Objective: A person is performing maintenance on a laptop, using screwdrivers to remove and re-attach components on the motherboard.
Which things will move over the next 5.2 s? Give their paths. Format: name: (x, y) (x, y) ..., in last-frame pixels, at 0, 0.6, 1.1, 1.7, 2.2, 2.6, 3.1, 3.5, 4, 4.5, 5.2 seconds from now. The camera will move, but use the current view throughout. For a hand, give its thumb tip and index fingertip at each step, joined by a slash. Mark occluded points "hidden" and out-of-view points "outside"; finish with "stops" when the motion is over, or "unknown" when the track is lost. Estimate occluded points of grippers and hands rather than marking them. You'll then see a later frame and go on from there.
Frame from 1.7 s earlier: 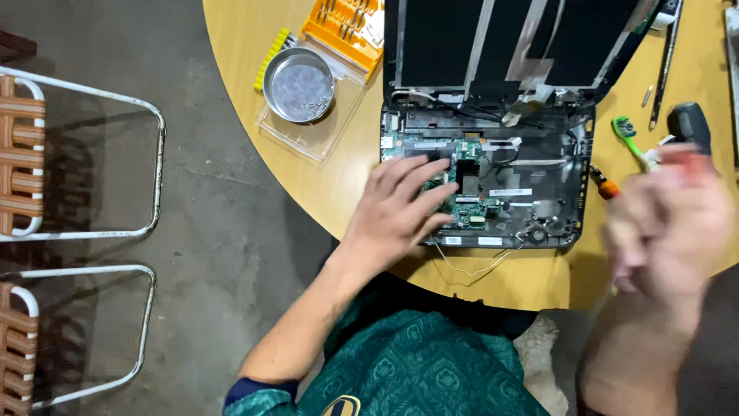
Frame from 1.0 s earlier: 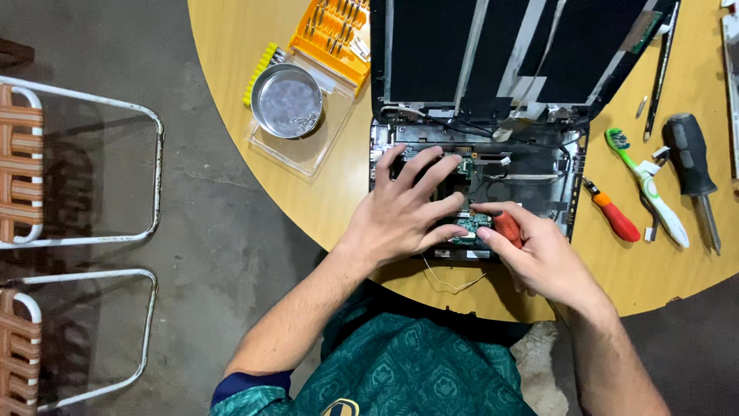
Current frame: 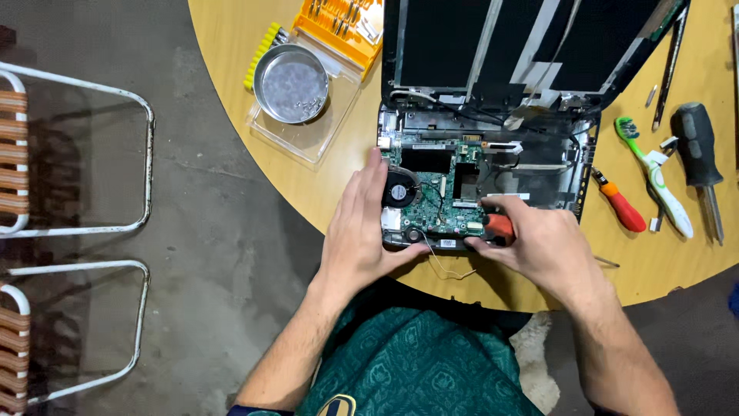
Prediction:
long red-handled screwdriver: (497, 223) (499, 217) (541, 254) (373, 60) (402, 63) (592, 101) (693, 186) (721, 212) (724, 215) (704, 228) (597, 300)
tiny screw: hidden hidden hidden hidden (279, 109) (386, 179) (452, 229) (485, 242) (487, 240) (475, 233) (423, 302)
left hand: (427, 247)/(384, 160) (425, 247)/(383, 162) (430, 250)/(376, 164) (397, 234)/(361, 159) (411, 240)/(359, 158) (361, 190)/(336, 148) (454, 238)/(454, 219) (485, 246)/(485, 238) (490, 245)/(490, 235) (474, 237)/(471, 230) (422, 300)/(418, 299)
right hand: (475, 244)/(486, 201) (480, 237)/(485, 200) (630, 280)/(553, 229) (394, 39)/(405, 40) (433, 32)/(435, 39) (619, 84)/(605, 118) outside/(722, 168) outside outside outside/(729, 213) (514, 303)/(491, 296)

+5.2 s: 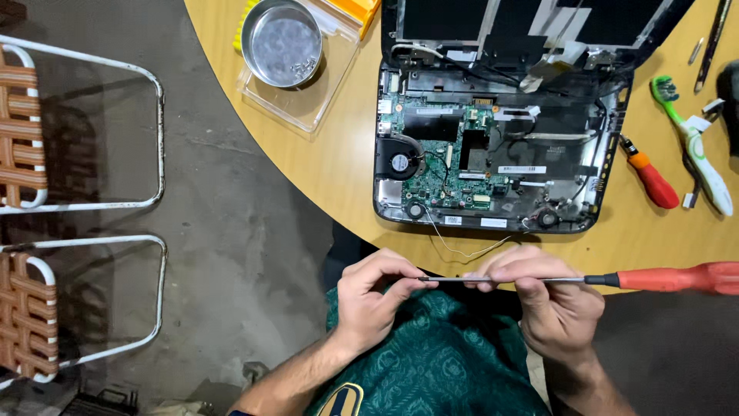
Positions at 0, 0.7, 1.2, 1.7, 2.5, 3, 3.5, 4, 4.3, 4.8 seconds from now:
long red-handled screwdriver: (617, 280) (531, 226) (502, 234) (453, 199) hidden hidden (434, 272) (430, 264) (421, 267) (407, 273)
tiny screw: (423, 278) (415, 205) (413, 205) hidden hidden hidden hidden hidden hidden hidden
left hand: (422, 277)/(419, 275) (380, 242)/(346, 200) (378, 238)/(353, 203) (428, 207)/(436, 203) (390, 243)/(420, 213) (410, 265)/(437, 258) (416, 265)/(449, 244) (418, 269)/(437, 245) (414, 224)/(429, 242) (421, 227)/(406, 252)
right hand: (521, 281)/(496, 273) (457, 209)/(449, 209) (439, 214)/(433, 211) (424, 205)/(433, 188) (382, 314)/(381, 299) (398, 339)/(424, 327) (399, 293)/(439, 308) (392, 294)/(433, 286) (432, 290)/(403, 286) (412, 308)/(441, 279)

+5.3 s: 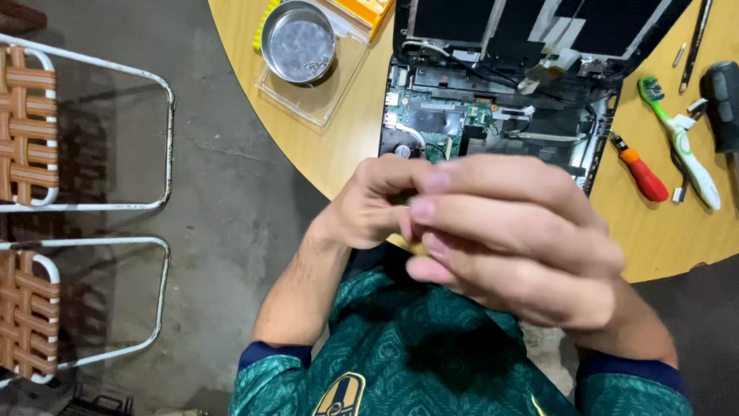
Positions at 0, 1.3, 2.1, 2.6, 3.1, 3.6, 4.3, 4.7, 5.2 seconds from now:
long red-handled screwdriver: hidden hidden hidden hidden (720, 244) (691, 239) (662, 216) (692, 169) (658, 174)
left hand: (419, 226)/(443, 203) (414, 214)/(406, 237) (407, 219)/(453, 207) (423, 199)/(414, 164) (424, 190)/(431, 173) (445, 208)/(436, 185) (496, 200)/(500, 199) (461, 191)/(448, 165) (437, 165)/(447, 156)
right hand: (406, 260)/(422, 235) (456, 283)/(416, 255) (409, 278)/(432, 289) unknown

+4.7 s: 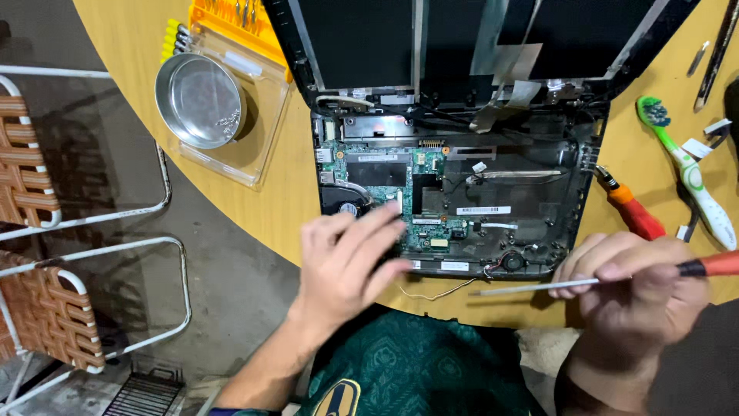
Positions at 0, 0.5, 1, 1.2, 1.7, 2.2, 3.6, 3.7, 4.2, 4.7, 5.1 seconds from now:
long red-handled screwdriver: (699, 267) (658, 250) (657, 249) (648, 248) (655, 248) (654, 251) (661, 257) (658, 261) (629, 262) (630, 268) (635, 268)
left hand: (416, 265)/(403, 228) (391, 228)/(402, 217) (426, 216)/(423, 205) (427, 219)/(422, 207) (414, 207)/(427, 198) (382, 191)/(401, 191) (368, 208)/(392, 208) (371, 204)/(395, 206) (371, 214)/(397, 215) (371, 212)/(396, 214) (400, 228)/(416, 209)
right hand: (654, 271)/(603, 274) (620, 241)/(581, 249) (623, 242)/(580, 250) (614, 242)/(574, 248) (623, 242)/(577, 248) (620, 245)/(576, 248) (627, 245)/(576, 234) (625, 247)/(573, 224) (588, 244)/(549, 225) (588, 249)/(549, 230) (595, 251)/(557, 231)

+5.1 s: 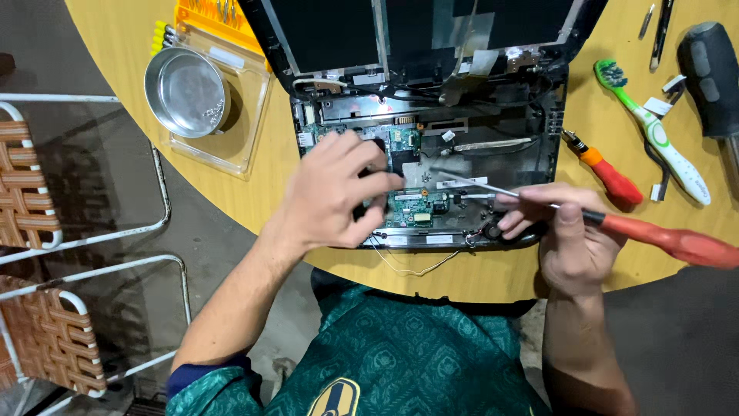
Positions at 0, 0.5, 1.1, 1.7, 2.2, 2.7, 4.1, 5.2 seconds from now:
long red-handled screwdriver: (604, 220) (609, 221) (609, 241) (651, 251) (599, 304) (576, 321) (238, 116) (669, 249)
tiny screw: hidden hidden hidden hidden hidden hidden (159, 114) (407, 240)
left hand: (379, 201)/(393, 183) (396, 214)/(420, 193) (399, 208)/(416, 196) (388, 212)/(396, 199) (338, 223)/(352, 219) (371, 243)/(378, 218) (327, 227)/(337, 217) (402, 249)/(402, 233)
right hand: (565, 206)/(530, 195) (575, 210)/(533, 201) (563, 242)/(524, 218) (605, 246)/(560, 234) (556, 273)/(537, 258) (531, 287)/(520, 267) (210, 116)/(220, 116) (620, 234)/(562, 240)

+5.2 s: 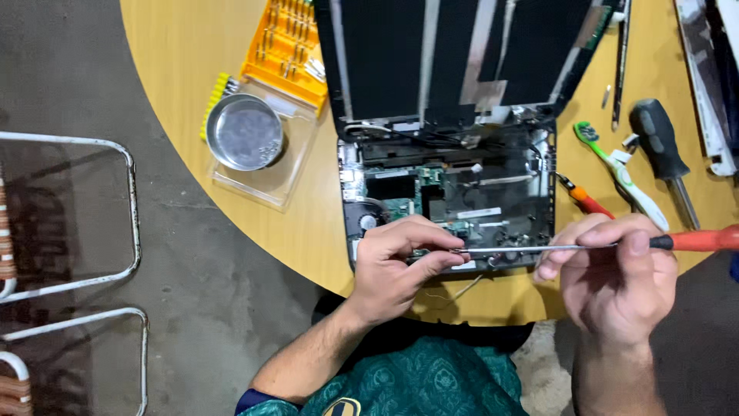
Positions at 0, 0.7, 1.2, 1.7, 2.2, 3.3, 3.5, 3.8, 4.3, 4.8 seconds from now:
long red-handled screwdriver: (672, 242) (718, 266) (703, 270) (654, 286) (647, 296) (575, 273) (563, 276) (513, 265) (514, 249) (530, 261)
tiny screw: (457, 251) (498, 261) (495, 260) (470, 269) (467, 269) (450, 219) (451, 220) hidden hidden hidden
left hand: (458, 256)/(457, 243) (500, 272)/(496, 254) (501, 269)/(490, 255) (474, 277)/(466, 265) (456, 282)/(439, 247) (423, 252)/(418, 231) (424, 253)/(420, 231) (499, 268)/(496, 235) (483, 242)/(530, 244) (505, 253)/(504, 244)
right hand: (633, 234)/(587, 245) (671, 260)/(623, 263) (649, 266)/(608, 262) (554, 280)/(523, 273) (511, 277)/(485, 268) (482, 232)/(460, 221) (471, 234)/(456, 224) (474, 227)/(479, 249) (561, 323)/(601, 272) (542, 303)/(582, 289)

